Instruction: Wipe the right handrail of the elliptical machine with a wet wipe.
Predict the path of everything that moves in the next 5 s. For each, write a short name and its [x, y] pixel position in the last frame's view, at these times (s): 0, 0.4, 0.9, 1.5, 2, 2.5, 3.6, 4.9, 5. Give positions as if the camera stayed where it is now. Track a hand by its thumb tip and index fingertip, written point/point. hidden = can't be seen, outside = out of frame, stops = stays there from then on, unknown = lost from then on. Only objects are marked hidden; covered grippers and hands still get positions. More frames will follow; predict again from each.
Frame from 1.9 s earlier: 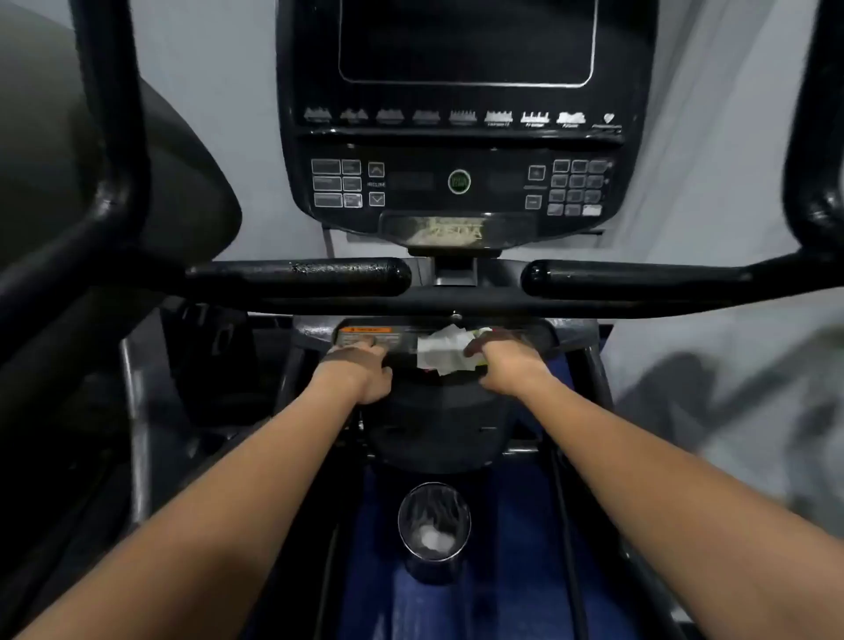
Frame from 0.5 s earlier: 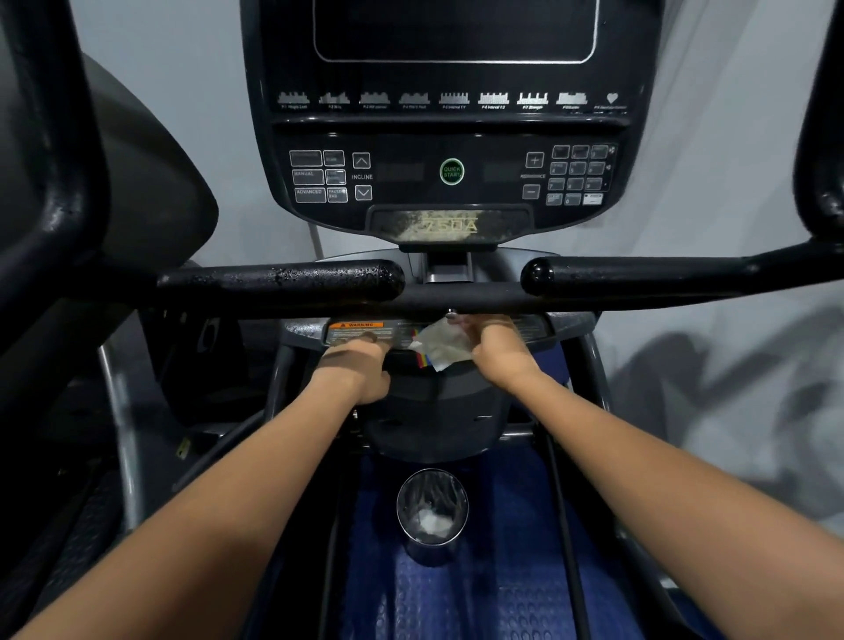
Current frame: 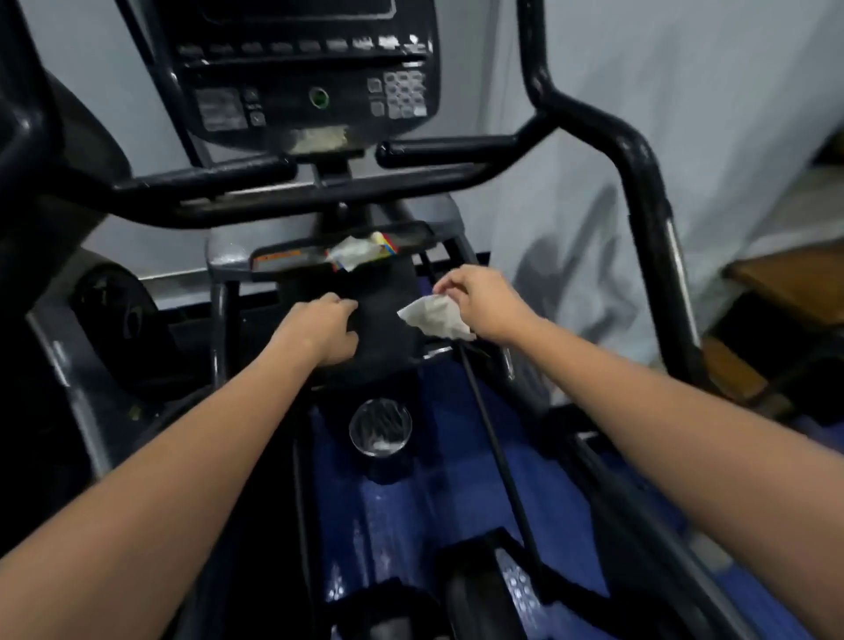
white wet wipe: [435, 317] [522, 423] outside outside outside outside outside outside outside
left hand: [354, 334]/[352, 300] [438, 422]/[430, 378] [625, 577]/[604, 502] outside outside outside outside outside outside
right hand: [451, 289]/[438, 296] [545, 383]/[522, 393] outside outside outside outside outside stops

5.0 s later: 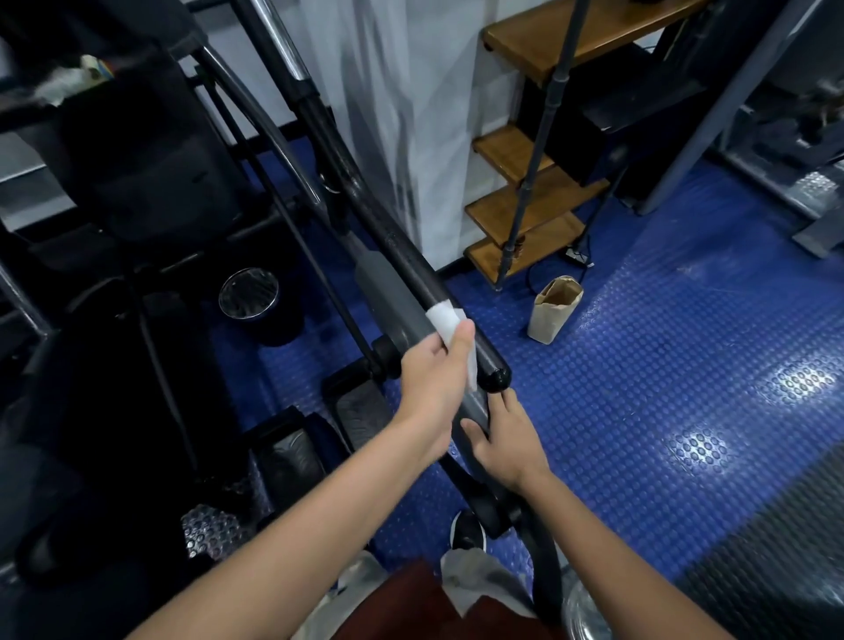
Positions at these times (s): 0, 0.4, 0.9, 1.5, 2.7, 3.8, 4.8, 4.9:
white wet wipe: [450, 327] [423, 287] [402, 256] [450, 301] [473, 340] [407, 266] [363, 208] [356, 198]
left hand: [472, 322]/[484, 343] [446, 282]/[456, 308] [423, 254]/[422, 270] [444, 291]/[449, 290] [471, 363]/[491, 336] [424, 265]/[430, 283] [383, 198]/[378, 224] [378, 184]/[371, 211]
right hand: [465, 419]/[478, 381] [465, 416]/[482, 379] [465, 415]/[482, 379] [465, 416]/[481, 385] [460, 420]/[484, 396] [461, 318]/[469, 298] [437, 329]/[472, 286] [438, 328]/[472, 285]

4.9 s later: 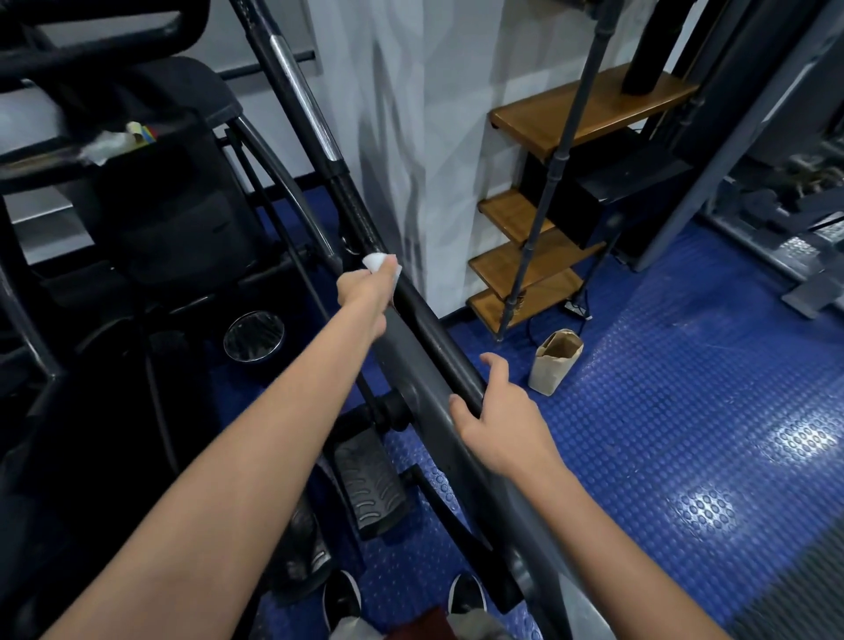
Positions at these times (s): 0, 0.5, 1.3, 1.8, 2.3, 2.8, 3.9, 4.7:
white wet wipe: [377, 264] [370, 260] [380, 240] [387, 259] [373, 221] [352, 161] [375, 252] [387, 258]
left hand: [399, 253]/[390, 276] [386, 256]/[383, 277] [393, 277]/[404, 263] [381, 258]/[383, 249] [365, 215]/[360, 209] [345, 149]/[340, 142] [341, 230]/[379, 233] [374, 267]/[382, 238]
right hand: [454, 393]/[486, 351] [452, 392]/[476, 360] [459, 379]/[467, 365] [421, 350]/[442, 344] [399, 319]/[414, 314] [403, 321]/[421, 322] [410, 329]/[433, 333] [409, 327]/[432, 334]

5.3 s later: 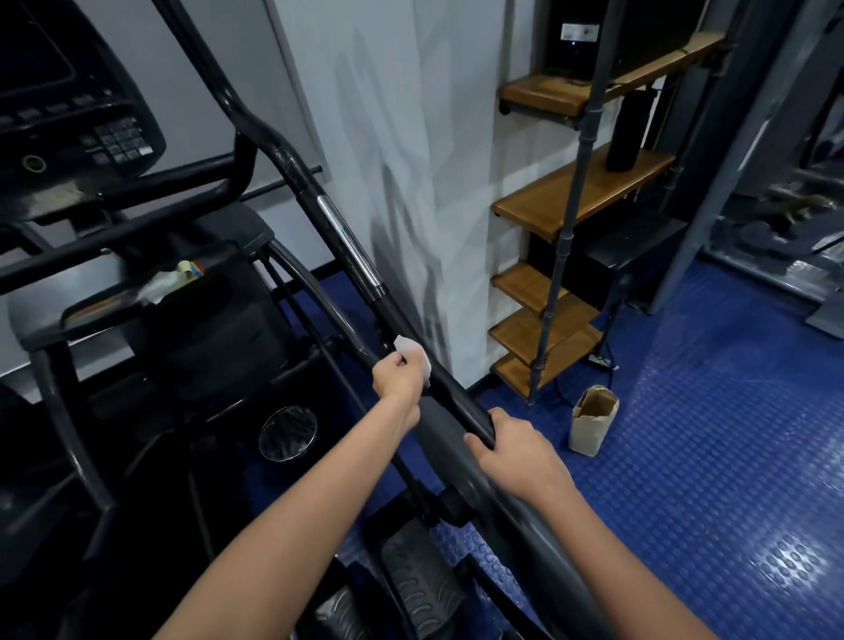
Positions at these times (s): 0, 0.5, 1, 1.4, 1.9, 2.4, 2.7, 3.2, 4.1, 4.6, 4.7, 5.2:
white wet wipe: [411, 351] [433, 382] [421, 361] [361, 281] [364, 278] [347, 251] [331, 221] [298, 167] [314, 178] [305, 171] [331, 206] [274, 132]
left hand: [411, 352]/[420, 369] [439, 376]/[446, 401] [430, 372]/[411, 357] [374, 290]/[345, 281] [372, 287]/[342, 273] [357, 259]/[323, 244] [346, 234]/[306, 210] [316, 184]/[291, 155] [343, 220]/[349, 209] [343, 213]/[345, 200] [354, 249]/[361, 229] [301, 145]/[294, 129]
right hand: [467, 433]/[486, 434] [473, 444]/[489, 432] [468, 447]/[485, 403] [464, 445]/[481, 402] [462, 439]/[475, 404] [437, 406]/[454, 377] [421, 376]/[439, 343] [376, 297]/[382, 290] [354, 278]/[363, 270] [353, 281]/[371, 276] [355, 283]/[371, 278] [347, 255]/[358, 243]

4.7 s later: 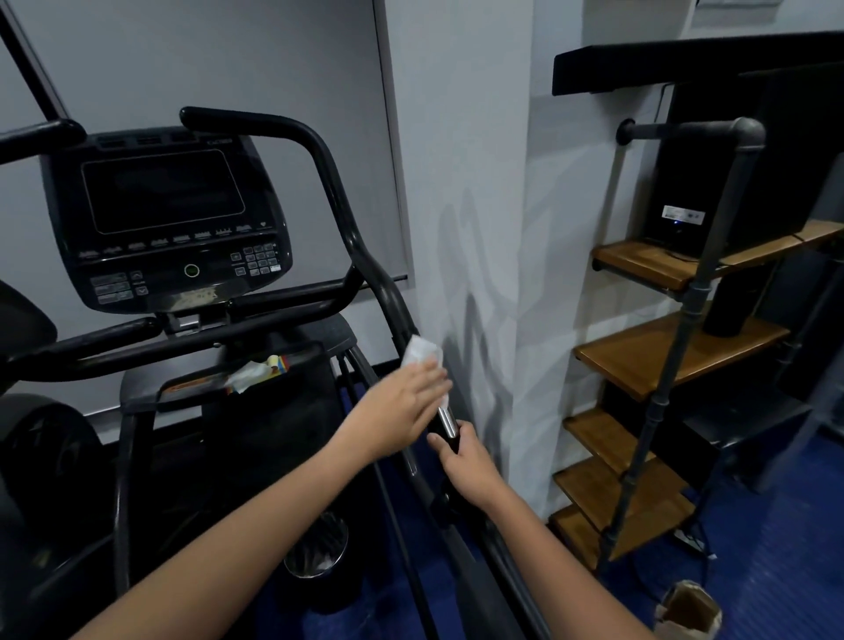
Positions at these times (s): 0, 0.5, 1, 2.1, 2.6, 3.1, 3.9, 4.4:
white wet wipe: [423, 352] [386, 279] [385, 278] [380, 272] [367, 258] [383, 291] [400, 332] [380, 288]
left hand: [438, 399]/[447, 377] [408, 293]/[403, 277] [394, 288]/[388, 281] [383, 269]/[377, 289] [375, 256]/[377, 258] [387, 287]/[408, 306] [406, 333]/[410, 354] [389, 282]/[396, 302]
right hand: [431, 432]/[446, 424] [429, 401]/[440, 387] [418, 354]/[424, 341] [385, 325]/[403, 337] [392, 369]/[414, 372] [407, 401]/[423, 403] [417, 422]/[436, 420] [414, 425]/[435, 425]

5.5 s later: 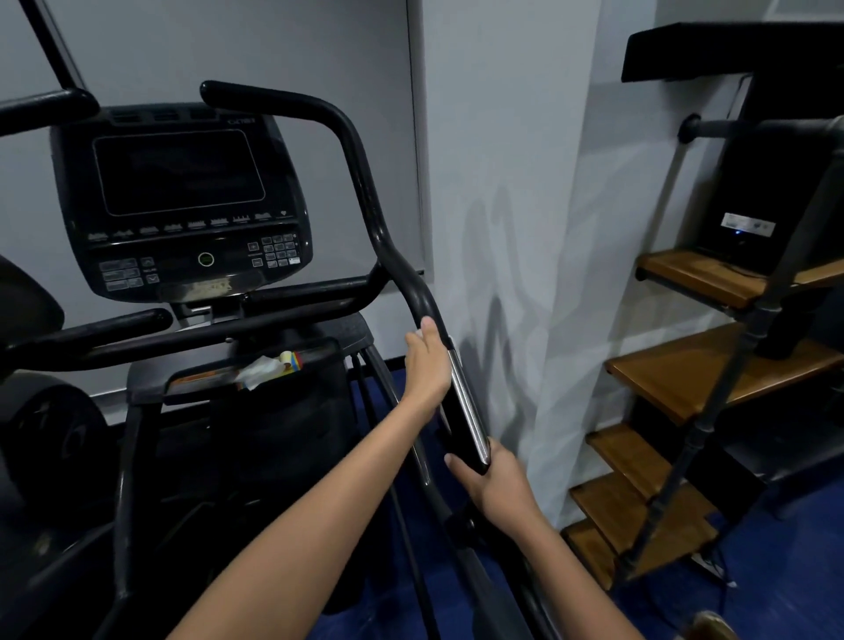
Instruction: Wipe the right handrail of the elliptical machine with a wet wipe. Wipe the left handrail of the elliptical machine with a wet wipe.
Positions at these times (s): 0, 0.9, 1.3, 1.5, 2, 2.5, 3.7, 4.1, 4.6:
white wet wipe: hidden [431, 351] [446, 330] [473, 384] [451, 326] hidden [410, 258] [386, 226] [366, 160]
left hand: [427, 315]/[437, 335] [445, 347]/[439, 354] [405, 303]/[454, 332] [436, 362]/[473, 382] [401, 301]/[451, 327] [409, 289]/[446, 337] [403, 252]/[410, 255] [387, 235]/[392, 222] [372, 174]/[379, 151]
right hand: [447, 458]/[458, 454] [448, 455]/[466, 460] [448, 456]/[461, 458] [448, 457]/[462, 459] [450, 458]/[462, 461] [453, 458]/[469, 465] [430, 289]/[422, 307] [407, 267]/[410, 279] [389, 255]/[401, 256]

